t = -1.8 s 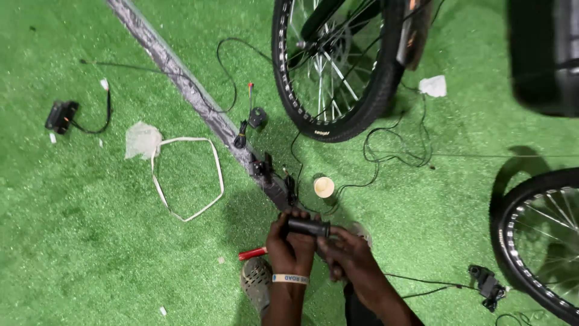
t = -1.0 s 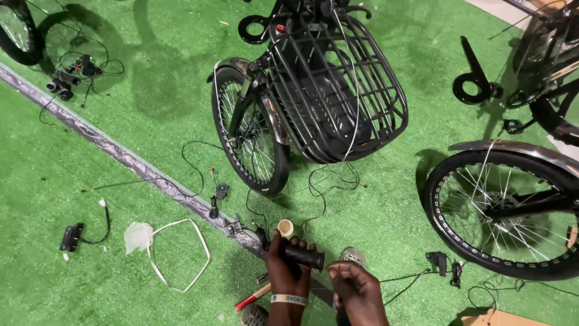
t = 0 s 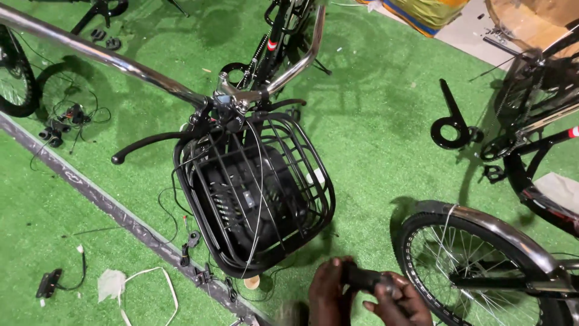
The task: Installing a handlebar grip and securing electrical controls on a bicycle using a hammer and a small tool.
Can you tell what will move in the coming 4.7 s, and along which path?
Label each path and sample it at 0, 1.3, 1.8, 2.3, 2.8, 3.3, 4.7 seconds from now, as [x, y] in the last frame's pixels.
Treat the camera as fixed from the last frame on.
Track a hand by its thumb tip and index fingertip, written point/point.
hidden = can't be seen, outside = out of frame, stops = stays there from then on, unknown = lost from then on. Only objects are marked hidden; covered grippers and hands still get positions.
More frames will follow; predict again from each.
black rubber handlebar grip: [365, 279] outside outside [166, 324] outside [284, 211] [293, 43]
black control switch with bundled cable: [194, 239] [194, 239] [194, 239] [205, 251] outside [413, 233] [321, 3]
left hand: [350, 268]/[345, 261] outside outside outside outside [281, 216]/[289, 209] [293, 46]/[295, 49]
right hand: [379, 291]/[381, 277] [241, 311]/[245, 297] [195, 287]/[199, 269] [201, 253]/[198, 247] outside [423, 220]/[410, 222] outside

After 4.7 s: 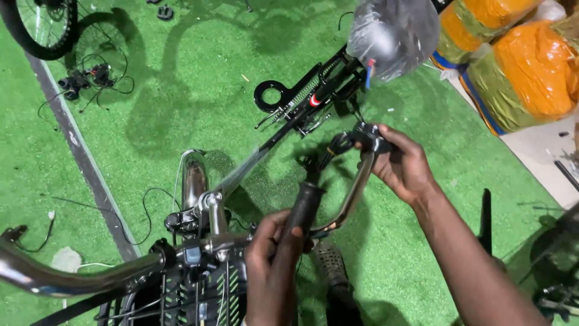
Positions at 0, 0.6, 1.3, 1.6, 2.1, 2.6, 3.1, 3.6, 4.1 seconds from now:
black rubber handlebar grip: [301, 216] [305, 148] [297, 156] [304, 157] [395, 140] [426, 120] [396, 107] [389, 108] [376, 118]
black control switch with bundled cable: [370, 138] [366, 142] [363, 152] [334, 205] [344, 199] [356, 192] [354, 194] [355, 207] [349, 220]
left hand: [295, 230]/[302, 218] [301, 177]/[298, 170] [295, 178]/[290, 171] [301, 175]/[296, 166] [392, 165]/[380, 150] [377, 176]/[356, 167] [364, 182]/[351, 188] [361, 191]/[348, 204] [360, 202]/[345, 219]
right hand: [383, 132]/[371, 128] [381, 141]/[368, 137] [387, 152]/[361, 148] [357, 207]/[338, 200] [399, 192]/[384, 183] [413, 158]/[411, 134] [390, 151]/[375, 138] [389, 164]/[372, 162] [391, 184]/[366, 165]

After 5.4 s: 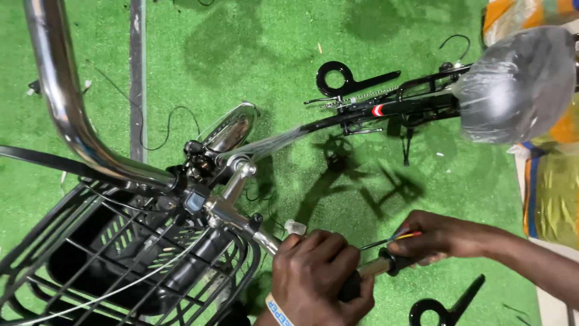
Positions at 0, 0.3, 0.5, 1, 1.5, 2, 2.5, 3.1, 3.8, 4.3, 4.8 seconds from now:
black rubber handlebar grip: [404, 254] [417, 240] hidden hidden hidden hidden [519, 265] stops
black control switch with bundled cable: [349, 285] [361, 275] [376, 258] hidden hidden hidden [353, 263] stops
hammer with red-tipped wooden handle: hidden hidden [114, 261] [114, 261] [114, 264] [121, 303] outside [503, 285] [500, 267] [506, 277] [477, 267]
left hand: [370, 268]/[351, 267] [377, 286]/[359, 255] [344, 309]/[340, 259] [65, 304]/[64, 303] [138, 266]/[133, 273] unknown
right hand: [392, 248]/[422, 258] [397, 236]/[390, 239] unknown

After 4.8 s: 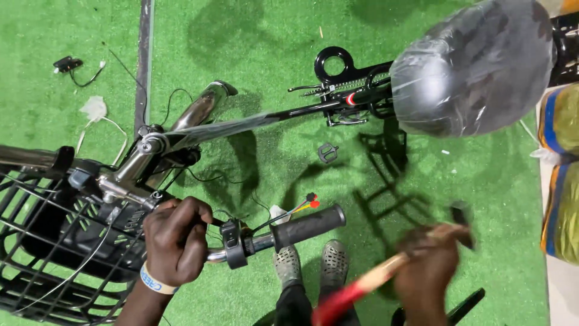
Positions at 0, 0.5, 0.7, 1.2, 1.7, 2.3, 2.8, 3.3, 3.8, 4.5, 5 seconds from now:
black control switch with bundled cable: [233, 244] [233, 244] [233, 244] [233, 244] [237, 258] [240, 241] [248, 234] [247, 234] [245, 235] [238, 245] [225, 244]
hammer with red-tipped wooden handle: [391, 266] [361, 259] [379, 280] [355, 287] [346, 295] [380, 266] [398, 296] [336, 297] [325, 290] [314, 252] [395, 276]
left hand: [196, 229]/[206, 226] [185, 232]/[197, 228] [191, 231]/[200, 228] [201, 230]/[207, 228] [284, 222]/[269, 235] [212, 220]/[223, 216] [271, 260]/[261, 237] [271, 256]/[265, 230] [269, 257]/[265, 232] [246, 220]/[257, 213] [198, 228]/[211, 217]
right hand: [449, 231]/[426, 240] [366, 234]/[353, 256] [464, 239]/[440, 246] [388, 234]/[367, 245] [352, 237]/[337, 258] [429, 222]/[404, 237] [416, 242]/[391, 261] [320, 260]/[320, 247] [310, 252]/[313, 236] [325, 187]/[307, 180] [447, 225]/[422, 231]

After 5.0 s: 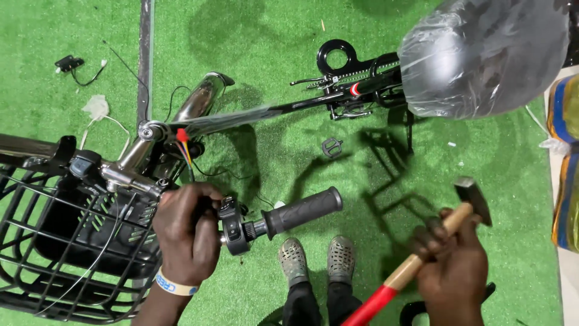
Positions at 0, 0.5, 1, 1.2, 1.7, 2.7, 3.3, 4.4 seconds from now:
hammer with red-tipped wooden handle: [412, 265] [374, 260] [425, 269] [364, 272] [406, 271] [337, 264] [326, 273] outside
left hand: [206, 216]/[220, 205] [203, 212]/[210, 218] [207, 219]/[214, 220] [205, 213]/[212, 218] [210, 222]/[215, 225] [248, 232]/[244, 199] [247, 227]/[246, 194] [17, 289]/[19, 283]
right hand: [464, 211]/[438, 219] [416, 200]/[396, 222] [436, 206]/[412, 223] [373, 216]/[355, 244] [413, 207]/[392, 225] [341, 200]/[335, 190] [333, 207]/[330, 209] unknown

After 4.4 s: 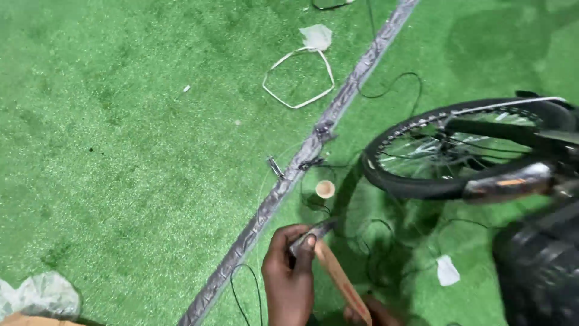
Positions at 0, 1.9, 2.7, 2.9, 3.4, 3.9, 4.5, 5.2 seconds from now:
hammer with red-tipped wooden handle: [337, 274] [405, 170] hidden hidden hidden hidden hidden hidden
folding hex key tool: [275, 168] outside outside outside outside outside outside outside
left hand: [313, 235]/[312, 226] outside outside outside outside outside outside outside

